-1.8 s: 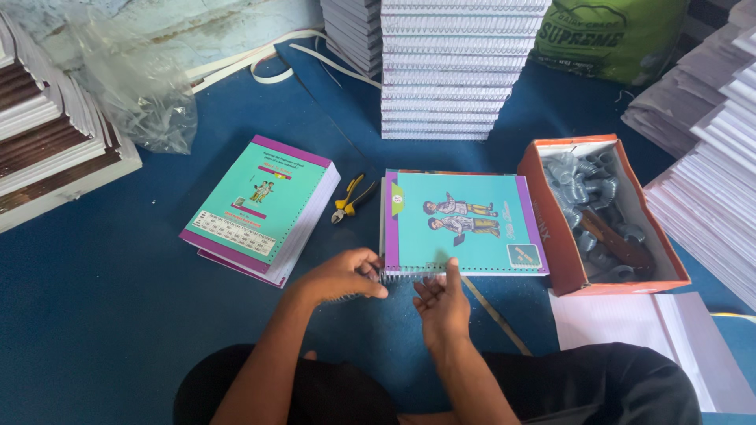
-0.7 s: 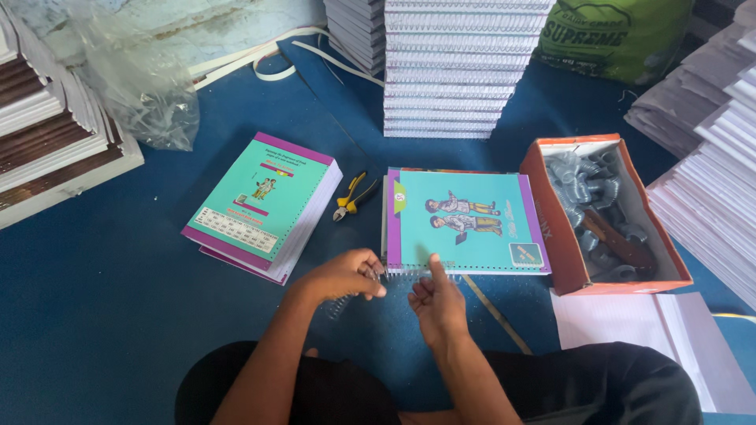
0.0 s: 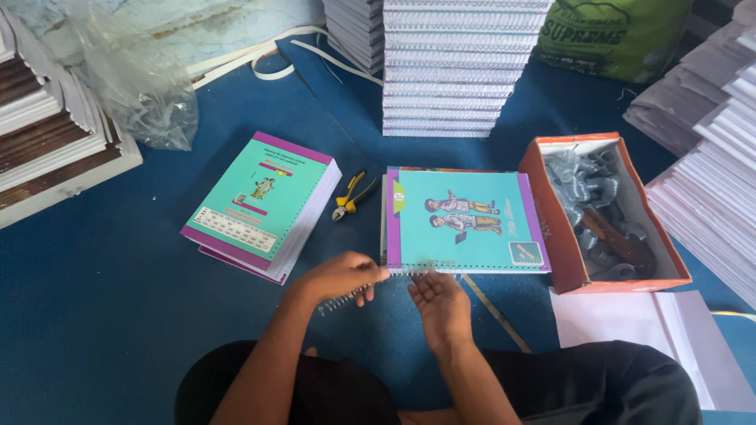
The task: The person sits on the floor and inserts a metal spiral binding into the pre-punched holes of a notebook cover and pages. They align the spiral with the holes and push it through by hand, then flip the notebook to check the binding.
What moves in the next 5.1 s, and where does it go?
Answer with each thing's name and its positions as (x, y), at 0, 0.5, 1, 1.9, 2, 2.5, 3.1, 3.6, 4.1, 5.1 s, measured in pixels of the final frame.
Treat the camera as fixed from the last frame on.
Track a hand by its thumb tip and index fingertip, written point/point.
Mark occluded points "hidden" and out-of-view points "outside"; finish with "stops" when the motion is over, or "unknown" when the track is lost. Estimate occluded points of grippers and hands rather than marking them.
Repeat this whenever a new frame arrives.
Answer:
left hand: (389, 274)/(378, 287) (393, 259)/(392, 270) (385, 289)/(384, 267) (387, 269)/(381, 285) (387, 285)/(377, 275) (385, 283)/(377, 269) (389, 278)/(380, 272) (396, 283)/(387, 272) (390, 253)/(390, 267) (382, 282)/(379, 266)
right hand: (436, 266)/(423, 263) (465, 266)/(445, 264) (459, 262)/(438, 271) (439, 262)/(434, 256) (442, 261)/(435, 262) (431, 261)/(427, 262) (435, 258)/(433, 274) (437, 258)/(429, 273) (463, 268)/(443, 261) (449, 252)/(436, 270)

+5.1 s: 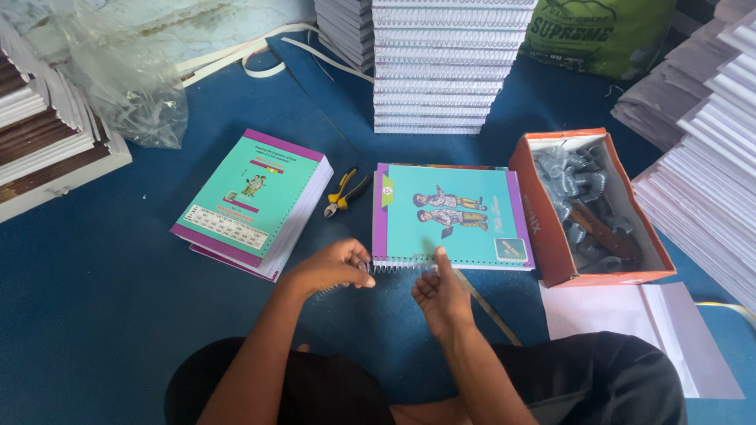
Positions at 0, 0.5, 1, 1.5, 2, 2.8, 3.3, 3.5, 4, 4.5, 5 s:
left hand: (374, 279)/(371, 263) (376, 277)/(369, 261) (373, 276)/(366, 255) (375, 273)/(368, 267) (372, 280)/(367, 254) (366, 253)/(360, 273) (361, 252)/(352, 261) (370, 278)/(369, 258) (358, 232)/(346, 229) (377, 256)/(379, 261) (386, 245)/(396, 254)
right hand: (441, 248)/(428, 267) (432, 248)/(423, 263) (422, 255)/(418, 269) (427, 252)/(419, 270) (460, 252)/(433, 268) (427, 261)/(424, 256) (428, 261)/(426, 258) (436, 251)/(430, 260) (435, 254)/(431, 262) (430, 254)/(423, 264) (439, 264)/(436, 258)

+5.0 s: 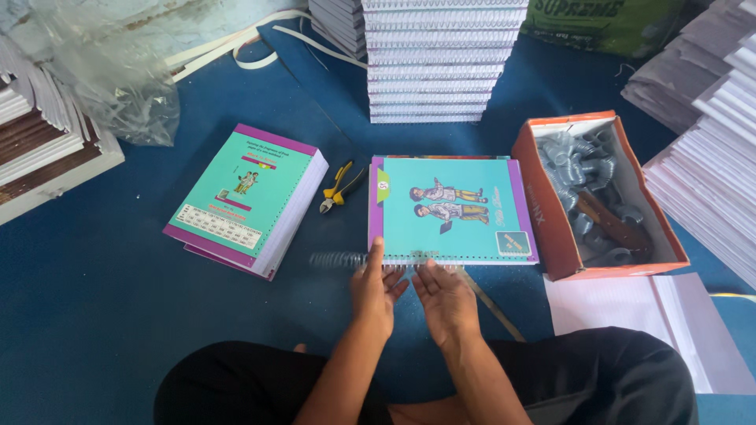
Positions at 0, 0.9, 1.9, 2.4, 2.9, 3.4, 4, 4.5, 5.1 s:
left hand: (379, 245)/(391, 253) (382, 253)/(386, 254) (383, 259)/(386, 256) stops
right hand: (434, 263)/(432, 257) (460, 262)/(438, 258) (446, 251)/(435, 254) (438, 256)/(428, 265) (438, 253)/(428, 265) (467, 262)/(445, 260) (445, 259)/(440, 262) stops

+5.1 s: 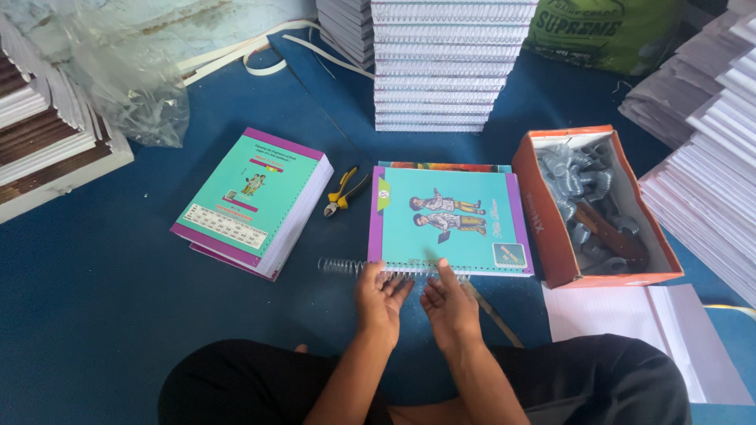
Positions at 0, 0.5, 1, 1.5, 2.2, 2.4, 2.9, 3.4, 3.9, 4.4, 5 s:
right hand: (445, 263)/(436, 272) (470, 263)/(449, 264) (468, 259)/(455, 268) (473, 261)/(452, 261) (445, 274)/(443, 264) (444, 272)/(444, 271) (454, 269)/(444, 268) (477, 268)/(459, 265) (476, 265)/(459, 274) (458, 264)/(453, 266) (451, 261)/(442, 267)

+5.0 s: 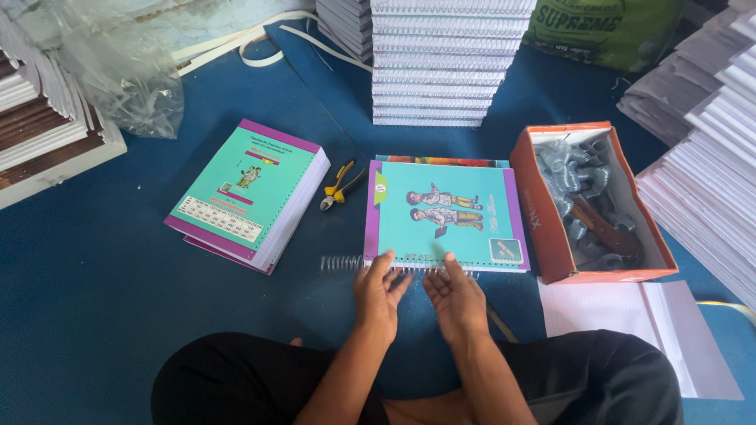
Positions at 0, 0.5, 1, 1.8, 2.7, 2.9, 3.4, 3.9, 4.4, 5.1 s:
left hand: (387, 252)/(392, 254) (385, 251)/(390, 258) (376, 246)/(378, 264) (387, 255)/(389, 260) (389, 253)/(391, 266) (386, 251)/(392, 257) (391, 250)/(398, 267) (403, 261)/(401, 260) (391, 259)/(392, 258) (393, 259)/(394, 260)
right hand: (449, 255)/(440, 261) (440, 262)/(436, 261) (477, 264)/(457, 259) (481, 254)/(462, 261) (463, 267)/(458, 256) (463, 266)/(460, 265) (454, 265)/(451, 256) (466, 259)/(458, 260) (453, 258)/(445, 264) (480, 262)/(456, 263)

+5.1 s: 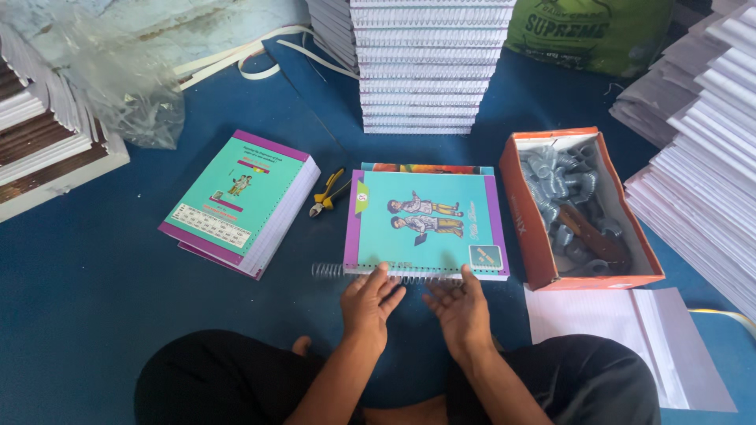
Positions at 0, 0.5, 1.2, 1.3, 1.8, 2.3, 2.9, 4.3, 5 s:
metal spiral binding coil: (396, 275) (399, 274) (399, 279) (393, 279) (396, 278) (399, 281) stops
left hand: (383, 267)/(385, 268) (385, 267)/(388, 269) (382, 266)/(386, 274) (379, 265)/(386, 274) (385, 271)/(389, 280) (383, 270)/(388, 284) (382, 266)/(388, 279) (390, 277)/(395, 275) (371, 269)/(380, 289)
right hand: (469, 270)/(447, 270) (461, 269)/(447, 268) (445, 280)/(438, 272) (444, 281)/(434, 276) (437, 278)/(437, 268) (442, 278)/(435, 278) (482, 280)/(460, 277) (456, 272)/(448, 282) (445, 283)/(445, 276)

